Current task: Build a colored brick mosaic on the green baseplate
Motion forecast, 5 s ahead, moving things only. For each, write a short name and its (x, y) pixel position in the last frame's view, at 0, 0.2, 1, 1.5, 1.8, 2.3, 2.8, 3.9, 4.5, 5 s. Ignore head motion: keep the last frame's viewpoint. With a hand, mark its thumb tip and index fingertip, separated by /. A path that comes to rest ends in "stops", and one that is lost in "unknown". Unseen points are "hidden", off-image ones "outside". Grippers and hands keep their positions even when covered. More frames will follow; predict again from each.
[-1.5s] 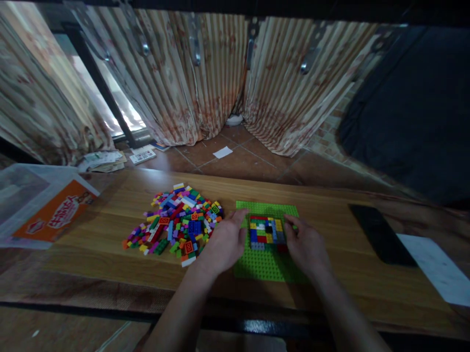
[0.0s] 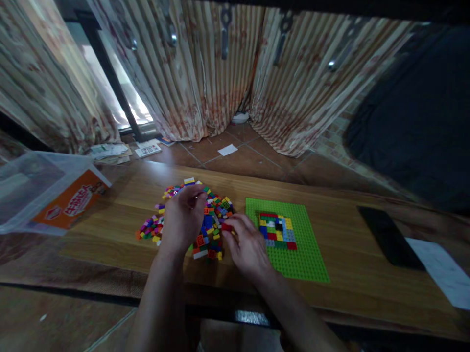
small red brick: (227, 228) (255, 213) (302, 215) (299, 217) (295, 216) (285, 217) stops
left hand: (207, 196)/(207, 190) (211, 198)/(211, 192) (243, 211)/(245, 206) (243, 211)/(245, 207) (241, 211)/(243, 207) (240, 212)/(241, 208) (239, 213)/(241, 210) (237, 214)/(241, 212) (214, 204)/(216, 201) (209, 213)/(217, 210)
right hand: (227, 232)/(221, 226) (256, 216)/(254, 211) (302, 219)/(297, 211) (301, 218)/(295, 213) (298, 218)/(293, 208) (292, 220)/(286, 215) (290, 220)/(285, 216) (288, 216)/(285, 218) (309, 209)/(303, 212) (292, 216)/(288, 219)

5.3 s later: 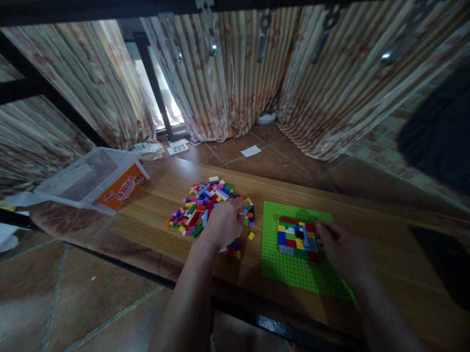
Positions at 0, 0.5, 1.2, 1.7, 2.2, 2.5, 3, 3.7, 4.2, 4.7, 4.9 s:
small pink brick: hidden hidden hidden hidden (276, 213) (295, 222) (293, 231) (242, 237) stops
left hand: (241, 216)/(250, 210) (224, 223)/(232, 211) (223, 205)/(227, 196) (228, 202)/(232, 201) (276, 213)/(273, 212) (298, 227)/(295, 227) (285, 225)/(284, 229) (231, 217)/(240, 215) (190, 208)/(195, 201) (196, 216)/(203, 207) (196, 211)/(201, 208)
right hand: (318, 225)/(315, 226) (316, 227)/(314, 227) (318, 226)/(315, 227) (317, 225)/(314, 226) (300, 224)/(294, 218) (292, 228)/(288, 223) (289, 236)/(288, 230) (253, 240)/(248, 235) (258, 240)/(252, 238) stops

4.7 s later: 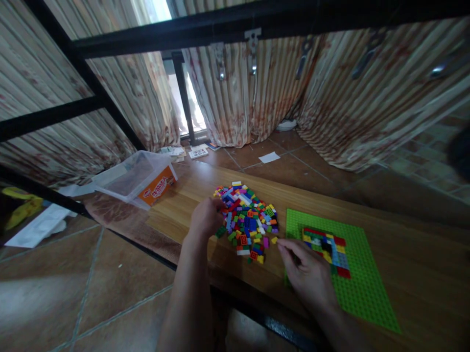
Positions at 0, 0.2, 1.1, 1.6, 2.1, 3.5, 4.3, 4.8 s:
small orange brick: hidden hidden (336, 242) (347, 246) (341, 244) stops
left hand: (220, 217)/(226, 209) (220, 212)/(225, 210) (312, 242)/(310, 245) (305, 241)/(304, 243) (304, 240)/(303, 242) (299, 237)/(298, 239) (225, 197)/(225, 194) (231, 180)/(227, 175)
right hand: (283, 248)/(275, 246) (284, 247)/(276, 245) (337, 248)/(334, 246) (352, 249)/(352, 251) (348, 249)/(343, 243) (340, 237)/(336, 237) (360, 236)/(349, 242) (350, 237)/(344, 242)

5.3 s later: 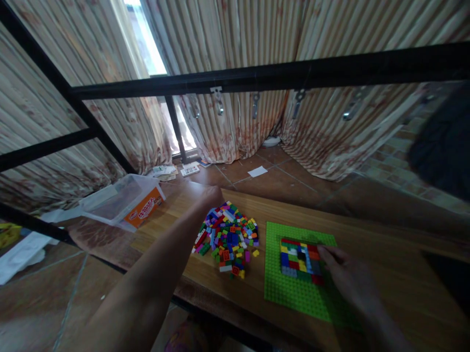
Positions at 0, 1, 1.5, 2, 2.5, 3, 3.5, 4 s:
white brick: (227, 206) (246, 230) (285, 250) (281, 253) (284, 254) (283, 253) (274, 251) hidden
yellow brick: hidden (249, 230) (290, 254) (286, 256) (290, 255) (289, 260) (288, 256) (270, 257)
dark blue brick: hidden (253, 230) (293, 258) (290, 259) (306, 264) (303, 273) (299, 283) (279, 278)
right hand: (320, 248)/(317, 251) (325, 243)/(320, 243) (294, 248)/(288, 255) (290, 248)/(286, 258) (305, 247)/(298, 253) (289, 248)/(287, 258) (289, 248)/(284, 256) (271, 244)/(268, 255)

